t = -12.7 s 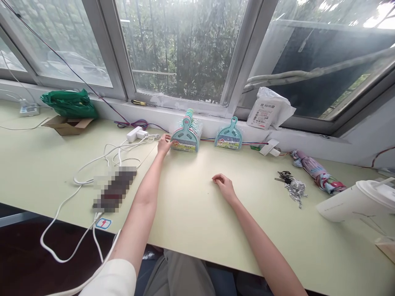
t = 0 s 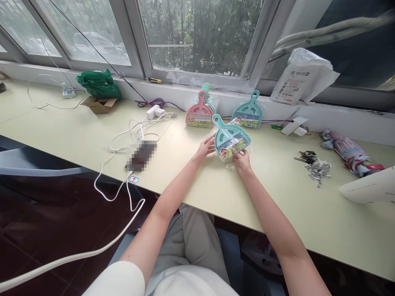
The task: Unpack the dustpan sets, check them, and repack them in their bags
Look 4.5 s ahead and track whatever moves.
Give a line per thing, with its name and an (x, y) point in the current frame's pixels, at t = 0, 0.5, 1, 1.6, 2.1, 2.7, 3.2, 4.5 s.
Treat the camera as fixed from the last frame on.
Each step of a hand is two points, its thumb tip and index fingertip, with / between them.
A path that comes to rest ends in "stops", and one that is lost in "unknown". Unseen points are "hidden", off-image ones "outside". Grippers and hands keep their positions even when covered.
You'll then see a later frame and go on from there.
teal plastic dustpan: (231, 140) (223, 141) (249, 142) (224, 144) (224, 149) (225, 158) (217, 159) (220, 155)
teal hand brush with blue bristles: (230, 137) (221, 140) (247, 140) (222, 142) (223, 148) (228, 155) (230, 153) (252, 160)
colorful paper label strip: (233, 149) (232, 150) (255, 149) (237, 149) (279, 155) stops
clear plastic bag: (231, 143) (217, 135) (175, 131) (177, 137) stops
left hand: (213, 137)/(216, 135) (199, 133)/(204, 134) (173, 138)/(162, 137) (213, 139)/(214, 139) (214, 140)/(217, 145) (223, 144)/(225, 151) (224, 147)/(225, 144) (198, 142)/(203, 136)
right hand: (232, 148)/(238, 147) (231, 148)/(234, 143) (252, 149)/(256, 148) (238, 147)/(237, 149) (254, 144)/(246, 151) (237, 147)/(235, 152) (230, 147)/(235, 149) (263, 150)/(262, 151)

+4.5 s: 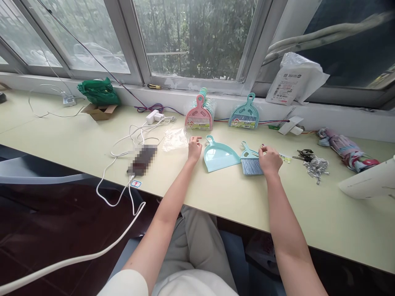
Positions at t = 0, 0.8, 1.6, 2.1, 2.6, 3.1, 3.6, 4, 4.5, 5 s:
teal plastic dustpan: (220, 156) (220, 156) (238, 160) stops
teal hand brush with blue bristles: (252, 160) (250, 162) (235, 159) stops
left hand: (198, 145)/(203, 139) (202, 147)/(206, 143) (217, 159)/(225, 159) (216, 158)/(224, 157) (216, 158)/(224, 158) (216, 158)/(224, 158) (217, 158)/(224, 158) (218, 159)/(224, 158) (212, 156)/(221, 155) (208, 153)/(216, 151)
right hand: (262, 150)/(261, 151) (246, 154)/(250, 155) (232, 156)/(234, 155) stops

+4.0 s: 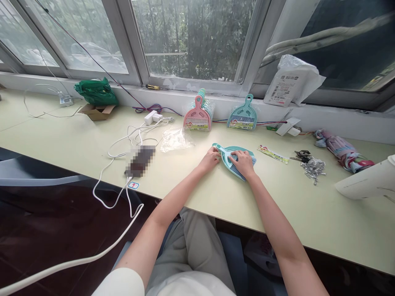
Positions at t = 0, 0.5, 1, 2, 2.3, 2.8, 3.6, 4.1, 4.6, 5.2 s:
teal plastic dustpan: (236, 160) (236, 160) (235, 160) (236, 161) (235, 162) (224, 148) (222, 146) (222, 145) (229, 148) (228, 151)
teal hand brush with blue bristles: (233, 159) (233, 159) (233, 158) (234, 161) (233, 161) (223, 147) (221, 144) (221, 144) (227, 146) (227, 150)
colorful paper label strip: (273, 154) (273, 154) (273, 154) (273, 154) (273, 154) (271, 150) (237, 146) (232, 149) (239, 150) (239, 153)
clear plastic bag: (175, 141) (175, 141) (175, 141) (175, 141) (175, 141) (175, 141) (175, 141) (175, 141) (174, 139) (191, 140)
left hand: (217, 160)/(222, 159) (210, 157)/(219, 156) (206, 154)/(214, 152) (216, 156)/(221, 156) (218, 152)/(221, 144) (215, 146)/(217, 145) (216, 145)/(216, 143) (222, 154)/(218, 143) (190, 144)/(190, 139) (195, 149)/(201, 138)
right hand: (230, 156)/(231, 156) (230, 156)/(231, 156) (230, 157)/(230, 156) (228, 157)/(228, 157) (229, 155)/(231, 155) (259, 151)/(262, 149) (228, 150)/(230, 140) (229, 150)/(240, 142) (235, 151)/(238, 148) (235, 154)/(237, 150)

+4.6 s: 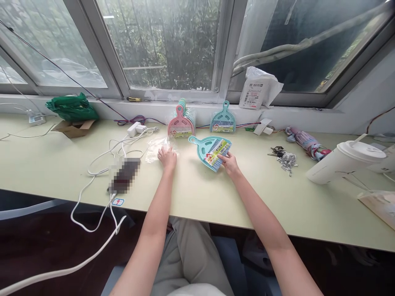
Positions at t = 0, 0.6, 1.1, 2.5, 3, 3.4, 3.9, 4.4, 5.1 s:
teal plastic dustpan: (212, 152) (212, 155) (213, 151) (214, 148) (213, 146) (215, 143) (216, 147) (203, 146) (204, 150)
teal hand brush with blue bristles: (210, 150) (211, 154) (211, 150) (213, 146) (212, 144) (214, 142) (215, 145) (203, 145) (204, 148)
colorful paper label strip: (218, 154) (219, 157) (216, 152) (217, 152) (215, 152) (219, 150) (219, 154) (205, 149) (206, 152)
clear plastic bag: (159, 150) (176, 148) (196, 143) (211, 144) (214, 148) (216, 146) (216, 151) (204, 148) (205, 151)
left hand: (176, 152)/(175, 147) (181, 157)/(185, 145) (198, 151)/(195, 140) (212, 158)/(211, 154) (208, 154)/(206, 149) (209, 156)/(206, 149) (211, 158)/(207, 151) (194, 153)/(195, 149) (194, 155)/(197, 153)

